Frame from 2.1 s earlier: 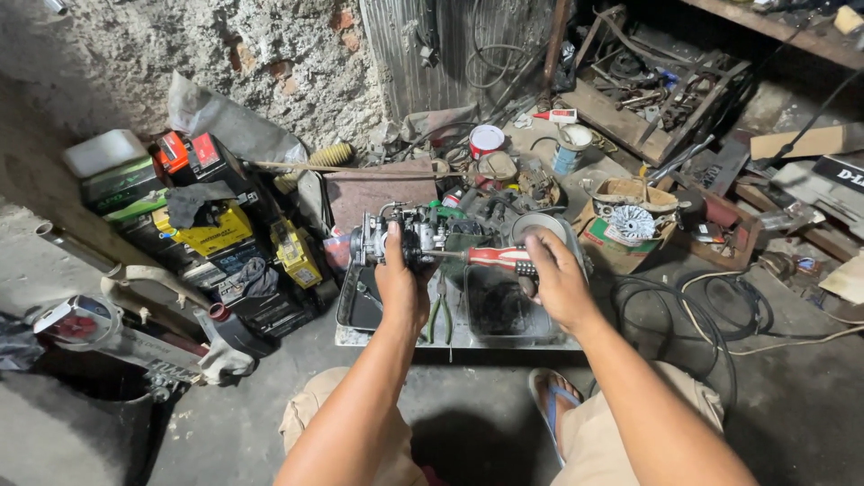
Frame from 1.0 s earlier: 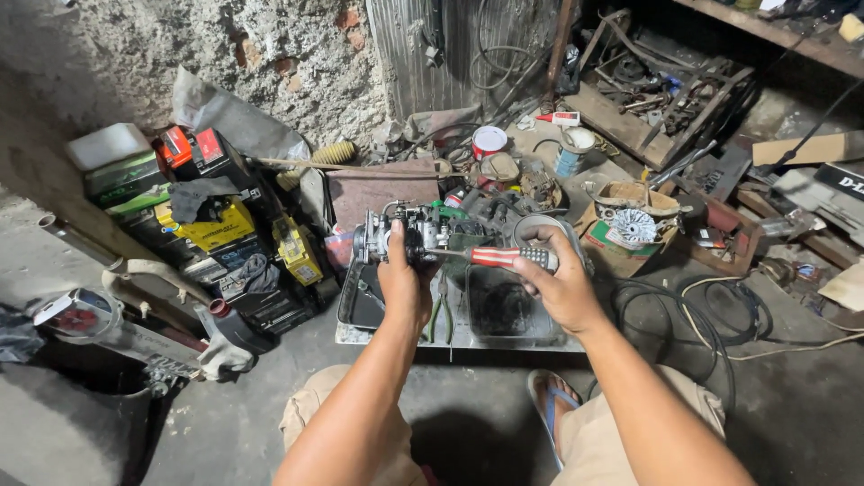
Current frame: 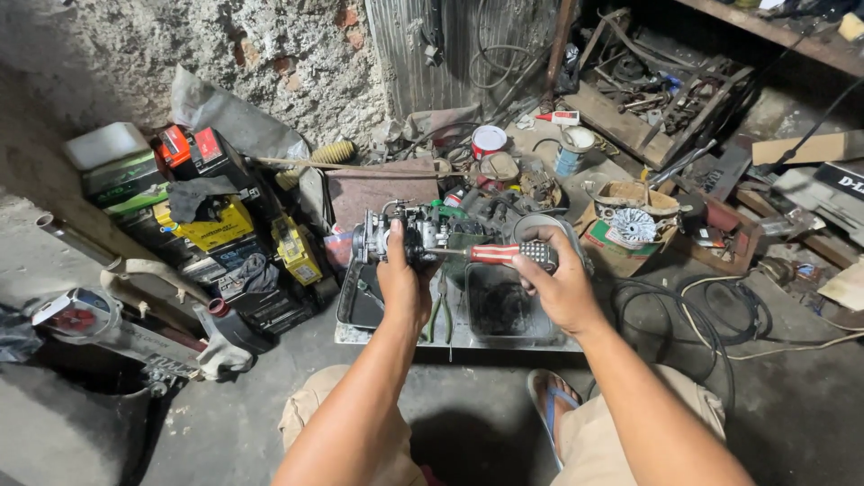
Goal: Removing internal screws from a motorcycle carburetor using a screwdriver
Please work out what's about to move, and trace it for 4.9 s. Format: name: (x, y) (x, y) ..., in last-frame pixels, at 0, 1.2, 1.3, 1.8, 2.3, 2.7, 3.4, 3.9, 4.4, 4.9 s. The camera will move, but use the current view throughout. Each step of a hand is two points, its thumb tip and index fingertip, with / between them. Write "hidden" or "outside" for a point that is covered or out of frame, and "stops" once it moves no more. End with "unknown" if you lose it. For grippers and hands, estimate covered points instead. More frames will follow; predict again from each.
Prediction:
right hand: (513, 258)/(522, 238) (527, 250)/(523, 241) (525, 252)/(521, 243) (531, 243)/(520, 239) (525, 249)/(522, 240) (532, 240)/(520, 243) (528, 242)/(521, 237) (514, 260)/(526, 238) (529, 243)/(522, 243) (515, 256)/(523, 238)

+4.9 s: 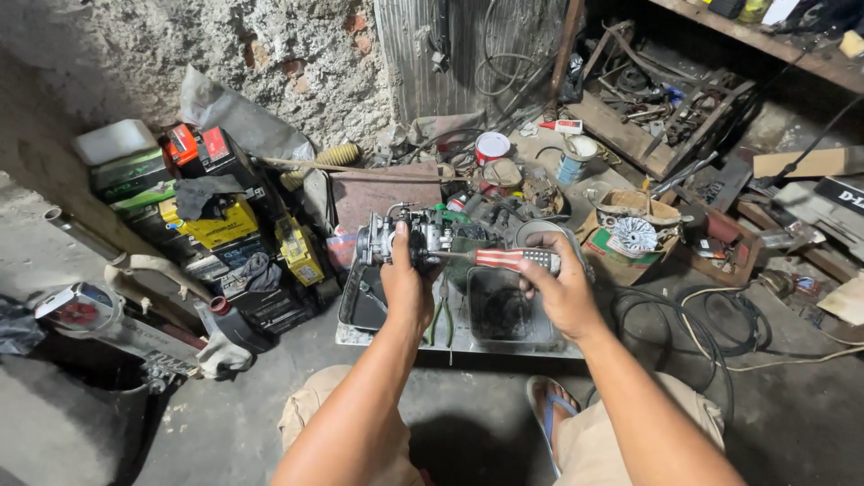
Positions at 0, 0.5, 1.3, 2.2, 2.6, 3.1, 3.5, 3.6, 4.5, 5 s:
right hand: (518, 260)/(526, 243) (528, 253)/(526, 241) (537, 247)/(523, 246) (534, 248)/(525, 244) (516, 264)/(527, 237) (531, 251)/(524, 241) (525, 259)/(529, 241) (538, 247)/(524, 248) (534, 248)/(524, 245) (516, 266)/(530, 240)

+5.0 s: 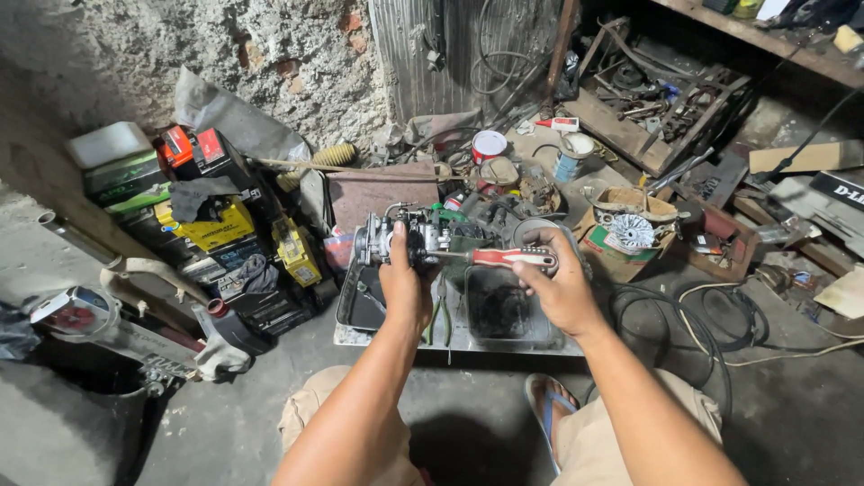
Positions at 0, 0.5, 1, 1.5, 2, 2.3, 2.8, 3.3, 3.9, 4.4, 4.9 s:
right hand: (513, 264)/(527, 238) (527, 246)/(523, 241) (539, 242)/(522, 245) (521, 256)/(525, 236) (531, 248)/(522, 240) (526, 249)/(523, 239) (539, 242)/(522, 245) (513, 265)/(525, 237) (512, 266)/(527, 234) (526, 247)/(525, 238) (537, 240)/(521, 246)

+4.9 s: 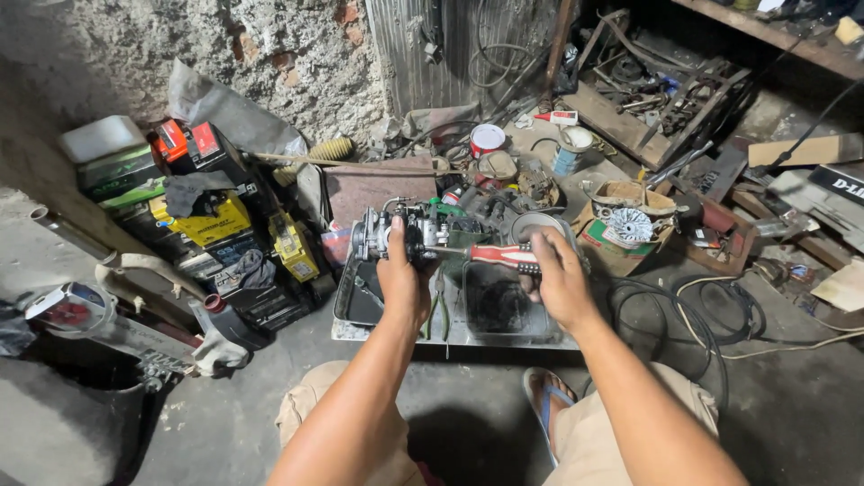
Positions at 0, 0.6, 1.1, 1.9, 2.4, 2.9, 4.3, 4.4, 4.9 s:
right hand: (535, 235)/(518, 241) (534, 238)/(520, 240) (514, 256)/(533, 225) (523, 244)/(519, 237) (533, 242)/(521, 240) (521, 253)/(525, 232) (531, 242)/(521, 241) (528, 242)/(519, 236) (523, 249)/(522, 236)

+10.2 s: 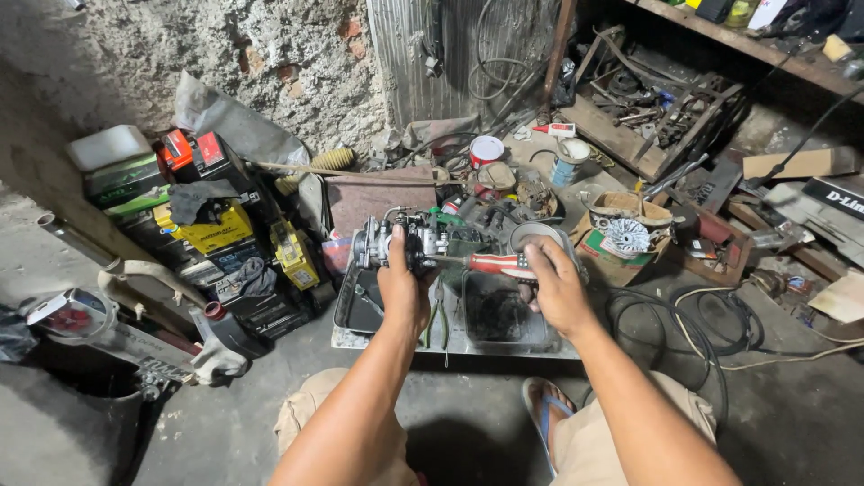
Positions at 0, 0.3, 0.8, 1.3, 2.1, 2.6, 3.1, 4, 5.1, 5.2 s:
right hand: (530, 249)/(517, 248) (530, 249)/(516, 249) (513, 258)/(522, 235) (526, 249)/(519, 242) (525, 252)/(517, 246) (522, 253)/(520, 239) (533, 247)/(516, 249) (535, 242)/(515, 247) (514, 262)/(522, 241) (533, 247)/(519, 250)

